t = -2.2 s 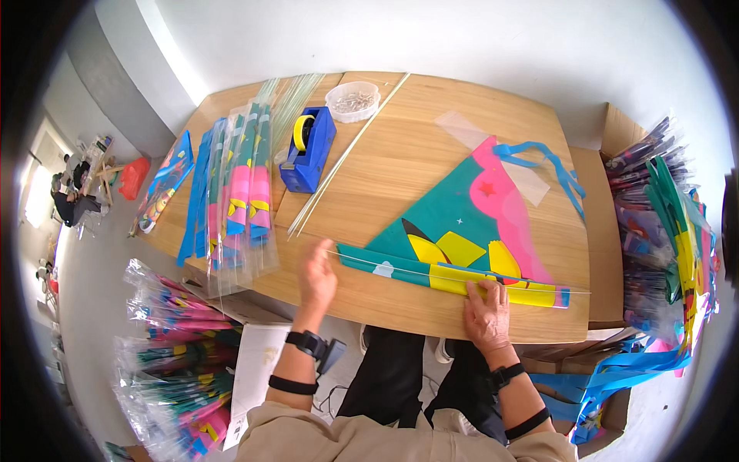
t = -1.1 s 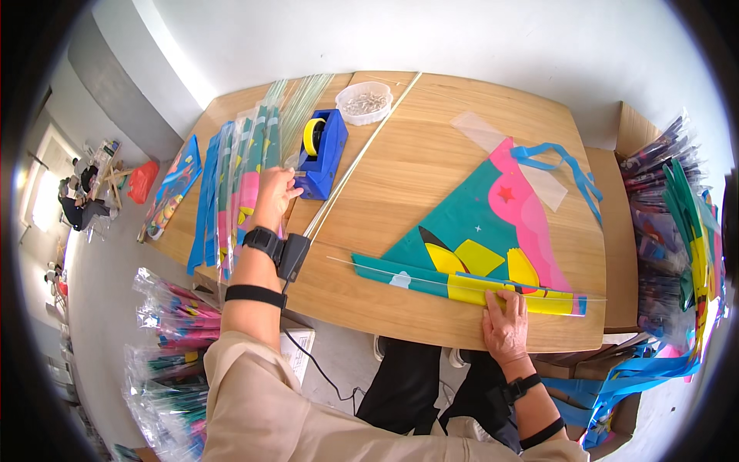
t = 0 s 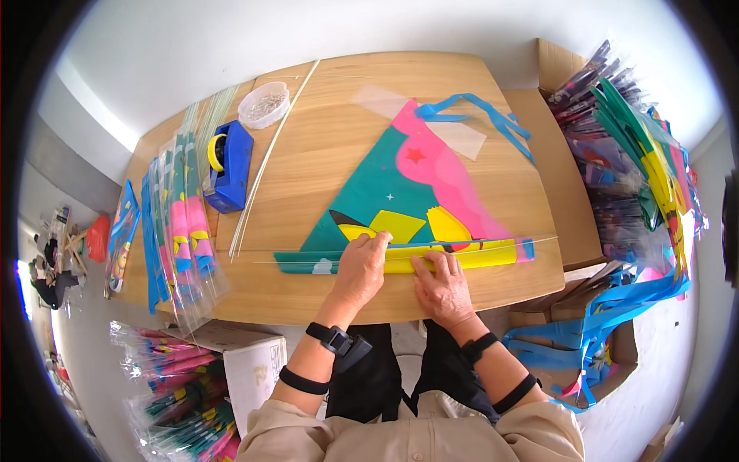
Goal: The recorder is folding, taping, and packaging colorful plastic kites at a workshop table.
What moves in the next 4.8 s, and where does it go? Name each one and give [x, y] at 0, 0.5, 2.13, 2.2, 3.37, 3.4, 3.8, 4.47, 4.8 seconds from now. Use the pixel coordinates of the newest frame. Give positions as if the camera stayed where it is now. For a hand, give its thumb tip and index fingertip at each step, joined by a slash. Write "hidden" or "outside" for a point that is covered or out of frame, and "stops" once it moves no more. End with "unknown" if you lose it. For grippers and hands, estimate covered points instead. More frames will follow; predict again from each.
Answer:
teal, pink and yellow plastic kite with blue tail: [410, 214] [407, 214] [416, 214] [415, 214] [414, 215] [412, 214] [413, 215] [429, 236] [432, 237]
small piece of clear tape: [387, 239] [389, 245] [406, 250] [404, 252] hidden hidden hidden hidden hidden
left hand: [380, 256]/[388, 239] [376, 258]/[388, 242] [403, 250]/[403, 256] [402, 251]/[403, 257] [344, 239]/[337, 217] [338, 234]/[330, 213] [344, 223]/[329, 210] [333, 252]/[361, 240] [334, 252]/[361, 241]
right hand: [421, 280]/[418, 259] [420, 280]/[417, 258] [421, 281]/[424, 253] [421, 280]/[424, 253] [413, 282]/[407, 255] [411, 283]/[406, 256] [423, 280]/[422, 265] [424, 285]/[427, 275] [436, 271]/[447, 247]

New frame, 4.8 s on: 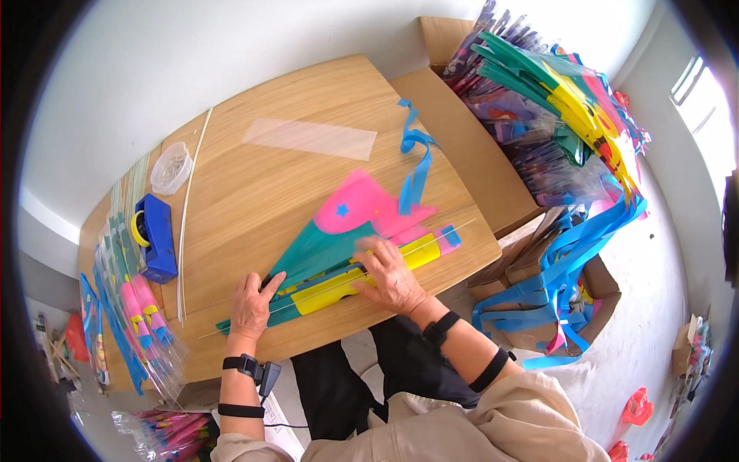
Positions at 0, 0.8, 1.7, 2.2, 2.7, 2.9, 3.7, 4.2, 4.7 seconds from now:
teal, pink and yellow plastic kite with blue tail: [344, 249] [346, 254] [341, 233] [337, 255] [338, 251] [346, 252] [346, 255] [341, 256] [329, 260]
left hand: [263, 291]/[283, 273] [232, 307]/[231, 304] [426, 195]/[417, 187] [198, 316]/[196, 305] [387, 217]/[374, 208] [385, 223]/[373, 224] [360, 242]/[353, 242] [287, 277]/[281, 279] [284, 278]/[274, 278]
right hand: [359, 281]/[360, 255] [366, 267]/[375, 227] [368, 269]/[374, 232] [364, 268]/[375, 229] [365, 270]/[375, 232] [367, 269]/[380, 232] [366, 269]/[390, 222] [369, 266]/[387, 220] [333, 287]/[319, 257]

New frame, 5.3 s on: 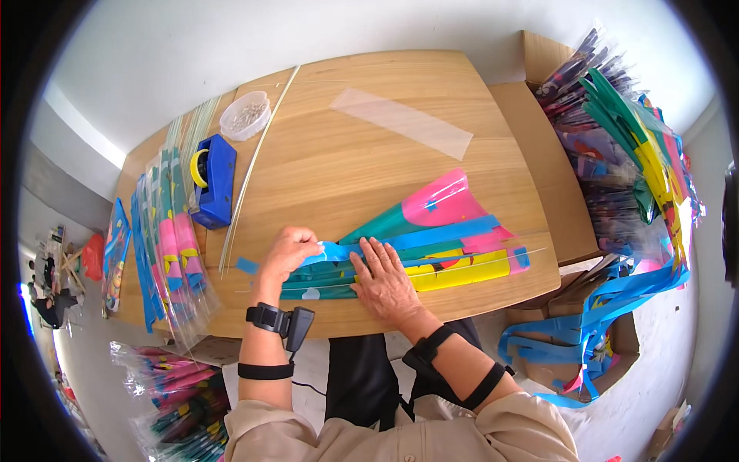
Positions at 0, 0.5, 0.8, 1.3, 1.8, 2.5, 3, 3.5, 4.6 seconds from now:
teal, pink and yellow plastic kite with blue tail: [404, 248] [407, 247] [405, 247] [403, 245] [412, 247] [407, 238] [408, 236] [404, 241] [384, 175]
left hand: [322, 252]/[314, 256] [359, 235]/[345, 247] [358, 218]/[346, 242] [360, 225]/[349, 242] [359, 298]/[355, 261] [345, 258]/[346, 250] [349, 261]/[349, 250] [339, 248]/[330, 244] [383, 246]/[386, 244]
right hand: [354, 287]/[356, 254] [354, 290]/[354, 260] [345, 293]/[354, 254] [400, 275]/[433, 238] [463, 281]/[484, 233] [483, 234]/[490, 229] [481, 240]/[484, 226] [469, 211]/[464, 184] [396, 246]/[397, 247]

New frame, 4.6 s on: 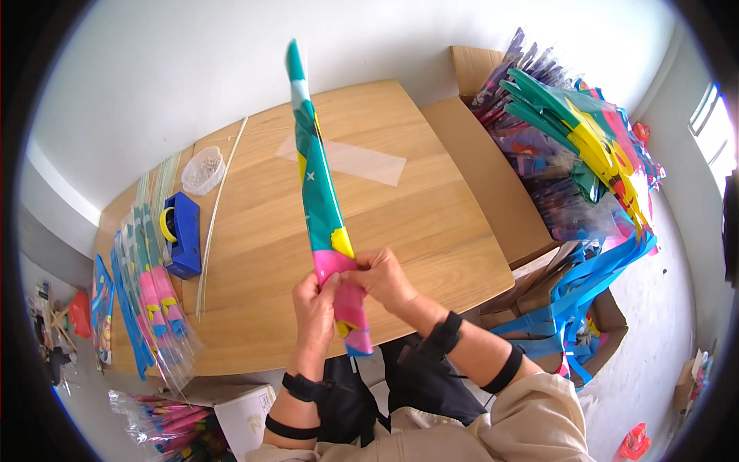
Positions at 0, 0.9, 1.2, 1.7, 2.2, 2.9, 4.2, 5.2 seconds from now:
teal, pink and yellow plastic kite with blue tail: [323, 214] [251, 298] [252, 310] [254, 340] [244, 366] [261, 380] [256, 399] [261, 402]
long clear plastic sleeve: [344, 159] [331, 160] [320, 188] [356, 214] [351, 222] [429, 187] [400, 225] [392, 228]
left hand: [331, 276]/[334, 274] [259, 357]/[263, 359] [256, 368]/[257, 369] [253, 403]/[252, 400] [247, 427]/[246, 425] [257, 437]/[257, 435] outside [222, 460]/outside
right hand: [343, 274]/[344, 275] [382, 178]/[386, 178] [388, 183]/[388, 185] [368, 230]/[373, 208] [339, 257]/[337, 255] [526, 171]/[519, 183] [334, 306]/[341, 275] [308, 326]/[312, 320]

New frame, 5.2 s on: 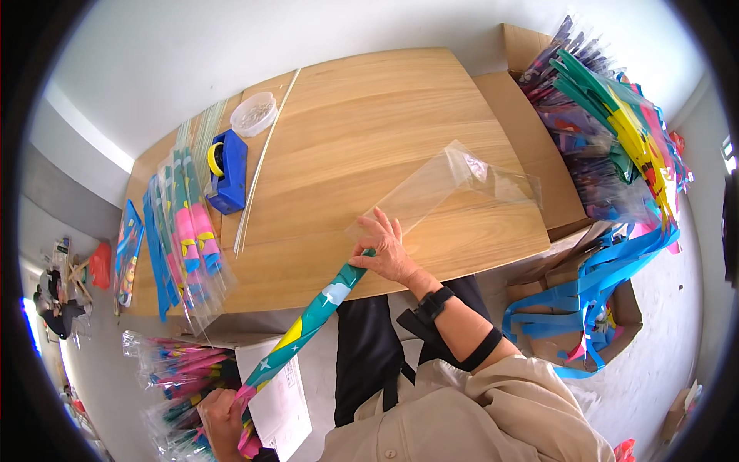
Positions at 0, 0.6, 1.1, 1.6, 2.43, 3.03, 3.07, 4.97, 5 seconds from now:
teal, pink and yellow plastic kite with blue tail: [293, 338] [294, 339] [302, 324] [301, 327] [355, 318] [341, 330] [344, 328] [346, 306] [346, 306]
long clear plastic sleeve: [445, 176] [445, 175] [445, 174] [445, 172] [436, 219] [394, 212] [395, 214] [397, 192] [396, 192]
left hand: [239, 402]/[232, 404] [239, 403]/[234, 404] [251, 390]/[244, 392] [256, 391]/[250, 391] [315, 380]/[310, 381] [307, 397]/[306, 399] [309, 398]/[309, 399] [322, 376]/[322, 376] [322, 376]/[321, 375]
right hand: [351, 265]/[355, 259] [372, 250]/[377, 239] [383, 243]/[389, 225] [383, 236]/[385, 224] [355, 334]/[353, 323] [361, 330]/[356, 318] [361, 329]/[356, 318] [375, 288]/[386, 253] [379, 284]/[391, 253]

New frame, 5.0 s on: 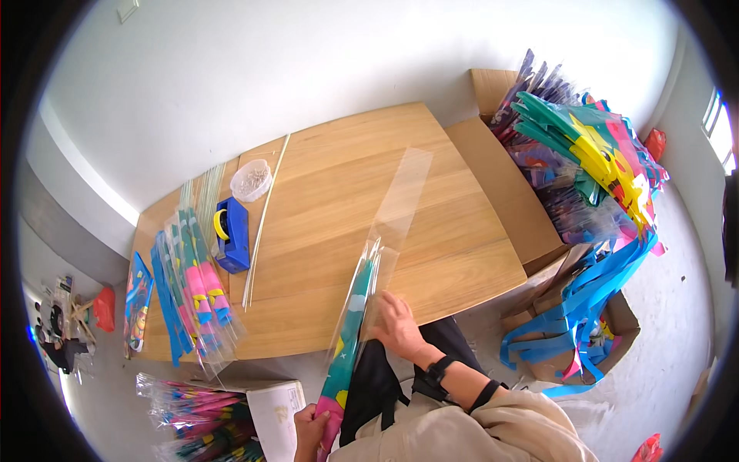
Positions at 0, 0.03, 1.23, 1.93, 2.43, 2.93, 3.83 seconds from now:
teal, pink and yellow plastic kite with blue tail: [346, 350] [346, 350] [350, 262] [356, 275] [378, 230] [373, 262] [369, 241]
long clear plastic sleeve: [382, 248] [381, 248] [351, 209] [356, 241] [378, 212] [373, 241] [371, 233]
left hand: [328, 413]/[328, 413] [328, 412]/[327, 412] [351, 310]/[349, 316] [365, 372]/[370, 372] [377, 330]/[383, 331] [389, 380]/[382, 370] [389, 346]/[361, 314]
right hand: [369, 332]/[377, 302] [373, 330]/[381, 302] [369, 299]/[370, 311] [368, 303]/[370, 315] [390, 278]/[395, 290] [386, 305]/[391, 317] [389, 336]/[392, 343]

